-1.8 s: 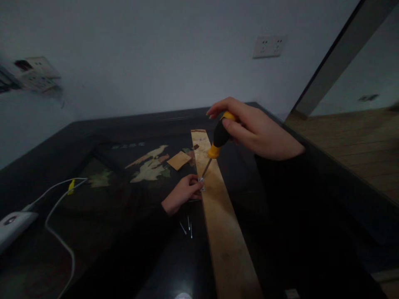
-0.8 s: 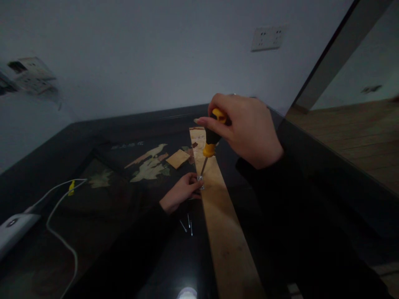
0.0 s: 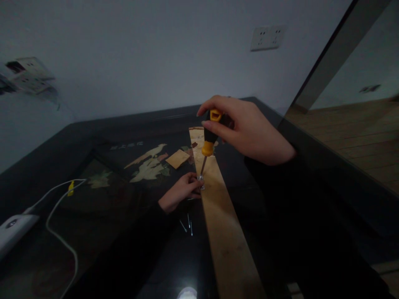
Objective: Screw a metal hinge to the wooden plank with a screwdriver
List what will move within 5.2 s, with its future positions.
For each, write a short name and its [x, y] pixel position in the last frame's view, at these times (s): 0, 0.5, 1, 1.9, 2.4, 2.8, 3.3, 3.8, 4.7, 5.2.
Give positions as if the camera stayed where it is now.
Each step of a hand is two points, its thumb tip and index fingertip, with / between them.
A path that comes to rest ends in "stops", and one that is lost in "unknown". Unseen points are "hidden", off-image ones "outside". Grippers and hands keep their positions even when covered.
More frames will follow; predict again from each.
right hand: [204, 125]/[198, 118] [211, 131]/[193, 112] [192, 134]/[196, 123] [196, 131]/[202, 123] [202, 131]/[206, 127] [211, 131]/[199, 124] [201, 127]/[206, 119] [197, 124]/[213, 121] [209, 132]/[202, 123] [201, 128]/[208, 121]

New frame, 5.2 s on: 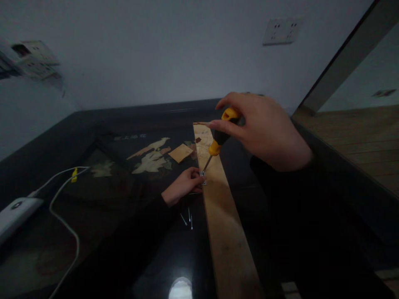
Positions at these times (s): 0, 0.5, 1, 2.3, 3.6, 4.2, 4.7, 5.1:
right hand: [210, 121]/[217, 115] [200, 124]/[217, 126] [220, 123]/[213, 122] [218, 131]/[214, 120] [218, 127]/[214, 127] [217, 128]/[216, 127] stops

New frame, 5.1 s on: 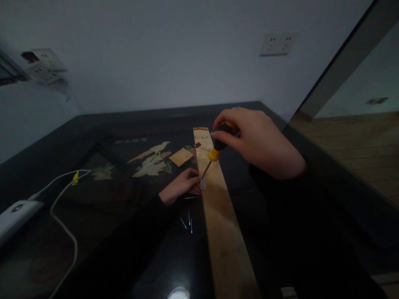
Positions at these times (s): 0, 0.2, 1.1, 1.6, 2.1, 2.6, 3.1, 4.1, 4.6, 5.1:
yellow and black screwdriver: [216, 152] [215, 152] [216, 147] [218, 145] [241, 140] [257, 162] [247, 166] [246, 171] [249, 168] [255, 166]
silver screw: [183, 223] [183, 223] [183, 223] [183, 223] [183, 223] [183, 223] [183, 223] [177, 194] [200, 180] hidden
left hand: [202, 178]/[201, 175] [202, 178]/[200, 175] [203, 178]/[200, 176] [202, 178]/[201, 176] [207, 184]/[201, 175] [192, 186]/[190, 177] [180, 225]/[184, 217] [177, 194]/[175, 192] [201, 181]/[197, 175] [204, 185]/[204, 181]
right hand: [214, 134]/[215, 131] [211, 134]/[216, 133] [213, 133]/[214, 126] [216, 131]/[216, 123] [248, 128]/[252, 118] [283, 153]/[282, 149] [271, 157]/[268, 160] [270, 160]/[266, 161] [276, 157]/[271, 159] [283, 154]/[278, 156]

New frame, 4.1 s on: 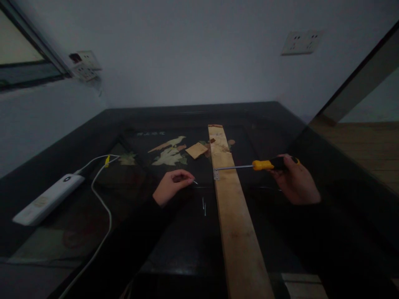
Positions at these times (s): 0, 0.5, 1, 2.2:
yellow and black screwdriver: [260, 165] [264, 163] [270, 161] [269, 166]
silver screw: [194, 180] [215, 170] hidden hidden
left hand: [194, 180]/[192, 179] [216, 171]/[213, 166] [219, 175]/[219, 171] [221, 177]/[221, 172]
right hand: [286, 155]/[281, 157] [293, 153]/[287, 156] [300, 150]/[294, 153] [289, 161]/[295, 154]

